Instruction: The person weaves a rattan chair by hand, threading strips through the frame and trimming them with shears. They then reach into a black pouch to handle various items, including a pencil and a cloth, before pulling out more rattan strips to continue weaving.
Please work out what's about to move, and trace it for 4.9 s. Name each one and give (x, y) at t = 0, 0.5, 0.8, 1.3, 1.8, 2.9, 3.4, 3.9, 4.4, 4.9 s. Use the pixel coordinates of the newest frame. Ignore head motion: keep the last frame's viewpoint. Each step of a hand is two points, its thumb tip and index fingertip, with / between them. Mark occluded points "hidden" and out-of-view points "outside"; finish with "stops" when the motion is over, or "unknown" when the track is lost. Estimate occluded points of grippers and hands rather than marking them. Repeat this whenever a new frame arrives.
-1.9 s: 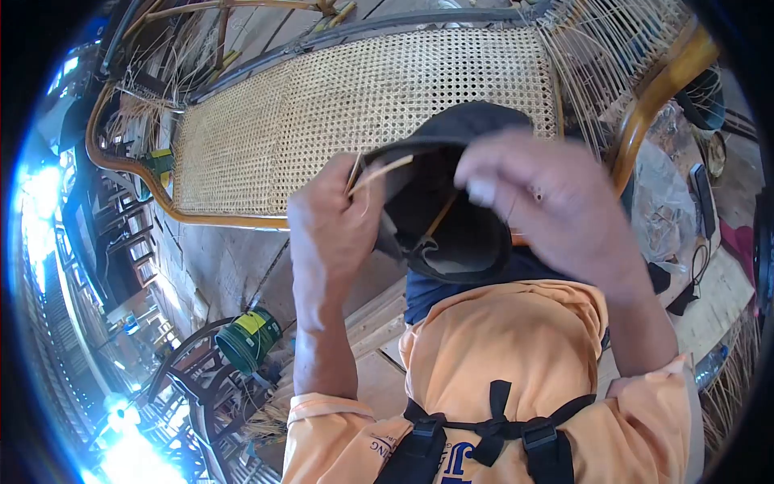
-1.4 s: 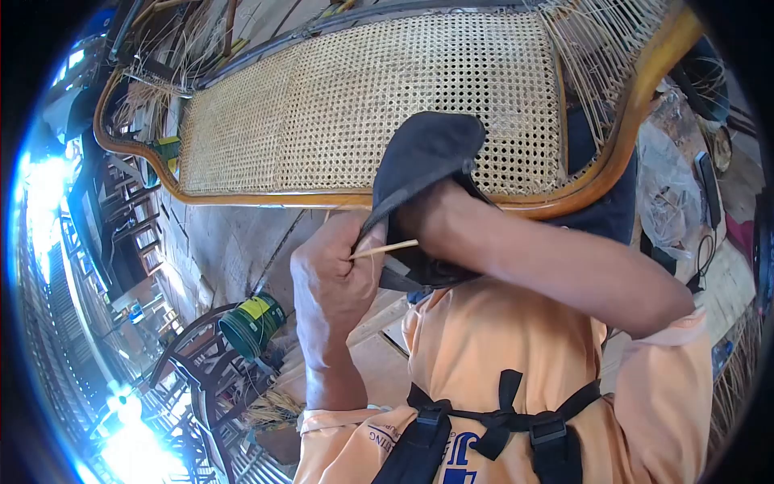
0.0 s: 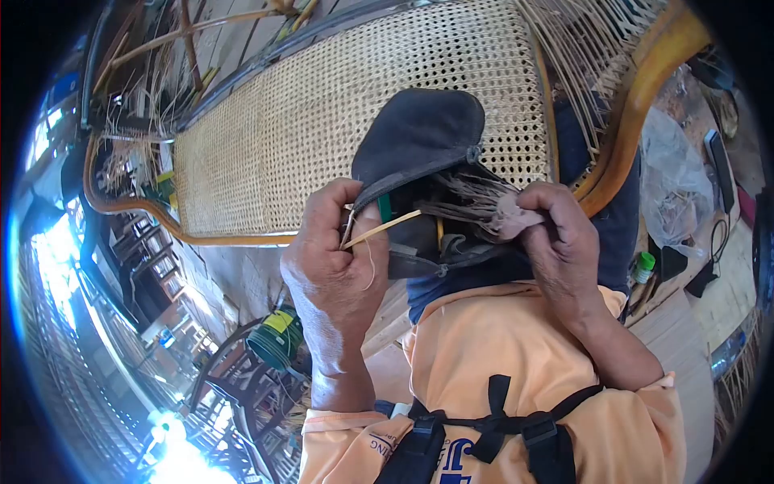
black zippered pouch: (423, 181) (429, 140) (423, 134) (436, 114) (420, 96) (427, 109) (425, 104) (418, 117) (426, 98) (403, 109)
grey-pink cloth rag: (496, 209) (565, 124) (607, 158) (605, 226) hidden hidden hidden hidden hidden hidden
thin rattan strip: (379, 229) (353, 150) (356, 135) (388, 162) (386, 165) (365, 183) (382, 171) (385, 177) (385, 178) (357, 169)
left hand: (366, 208)/(359, 189) (358, 138)/(351, 130) (351, 127)/(342, 118) (379, 132)/(364, 130) (374, 127)/(367, 126) (353, 137)/(354, 133) (359, 131)/(360, 127) (359, 135)/(357, 131) (361, 134)/(359, 128) (338, 137)/(334, 130)
right hand: (531, 224)/(526, 203) (602, 144)/(585, 117) (668, 150)/(638, 117) (636, 275)/(636, 215) (425, 164)/(409, 147) (379, 129)/(370, 126) (415, 158)/(405, 152) (469, 182)/(461, 176) (400, 166)/(390, 161) (405, 173)/(399, 163)

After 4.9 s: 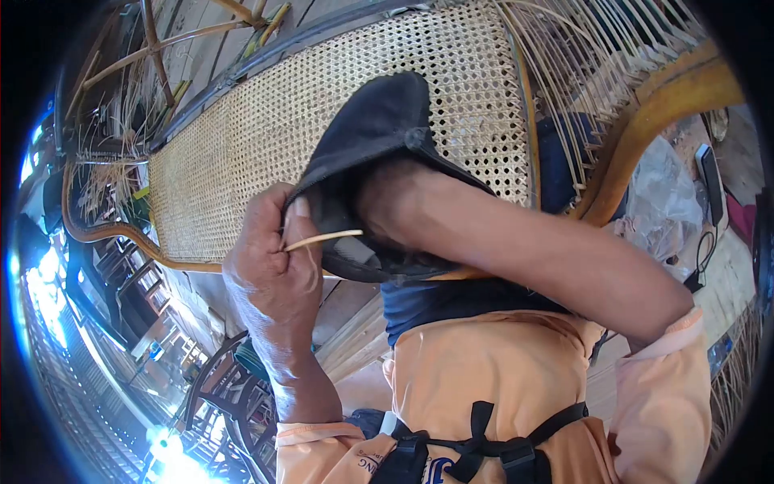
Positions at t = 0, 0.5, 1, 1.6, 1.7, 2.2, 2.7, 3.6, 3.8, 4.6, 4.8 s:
black zippered pouch: (369, 163) (378, 157) (387, 156) (404, 169) (407, 173) (421, 185) (429, 181) (432, 178) (426, 190) (412, 200) (415, 204)
thin rattan strip: (322, 237) (336, 252) (340, 260) (363, 276) (365, 279) (378, 285) (365, 265) (360, 240) (354, 239) (352, 232) (358, 230)
thin dark metal tool: hidden hidden hidden hidden hidden hidden hidden hidden hidden (438, 218) (463, 224)
left hand: (299, 203)/(295, 192) (314, 211)/(308, 200) (322, 213)/(316, 206) (356, 235)/(346, 232) (358, 238)/(347, 233) (374, 243)/(359, 241) (361, 222)/(354, 232) (362, 211)/(353, 219) (353, 211)/(342, 215) (346, 213)/(336, 226) (351, 212)/(340, 229)
right hand: (377, 216)/(371, 202) (410, 239)/(385, 211) (405, 256)/(388, 232) (418, 277)/(398, 251) (427, 279)/(406, 249) (442, 268)/(421, 249) (352, 186)/(359, 185) (356, 175)/(359, 171) (359, 168)/(362, 165) (456, 231)/(439, 233) (471, 218)/(453, 223)

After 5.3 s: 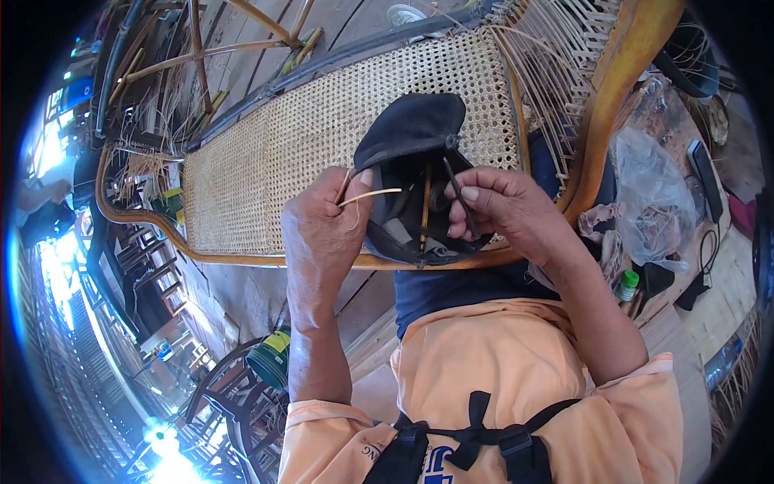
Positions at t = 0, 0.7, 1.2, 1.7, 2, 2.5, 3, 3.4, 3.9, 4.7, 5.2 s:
black zippered pouch: (417, 175) (422, 182) (426, 181) (401, 180) (396, 191) (352, 205) (332, 247) (393, 206) (405, 195) (397, 202) (368, 229)
thin rattan strip: (369, 194) (373, 212) (378, 225) (334, 237) (330, 272) (307, 260) (388, 297) (413, 331) (398, 344) (303, 327) (312, 295)
thin dark metal tool: (458, 196) (486, 169) (500, 169) (458, 158) (474, 196) (435, 171) (298, 206) (396, 171) (443, 185) (436, 205) (382, 206)
left hand: (365, 177)/(353, 197) (370, 184)/(353, 209) (376, 194)/(362, 212) (340, 203)/(333, 220) (333, 234)/(322, 245) (294, 233)/(287, 247) (381, 293)/(381, 296) (406, 329)/(408, 324) (391, 347)/(393, 344) (299, 332)/(301, 331) (308, 295)/(299, 289)
right hand: (465, 189)/(452, 193) (471, 188)/(483, 179) (478, 190)/(485, 170) (444, 192)/(459, 170) (467, 215)/(463, 194) (414, 186)/(422, 188) (300, 217)/(303, 202) (398, 187)/(381, 158) (433, 202)/(429, 161) (421, 215)/(426, 182) (373, 213)/(373, 191)

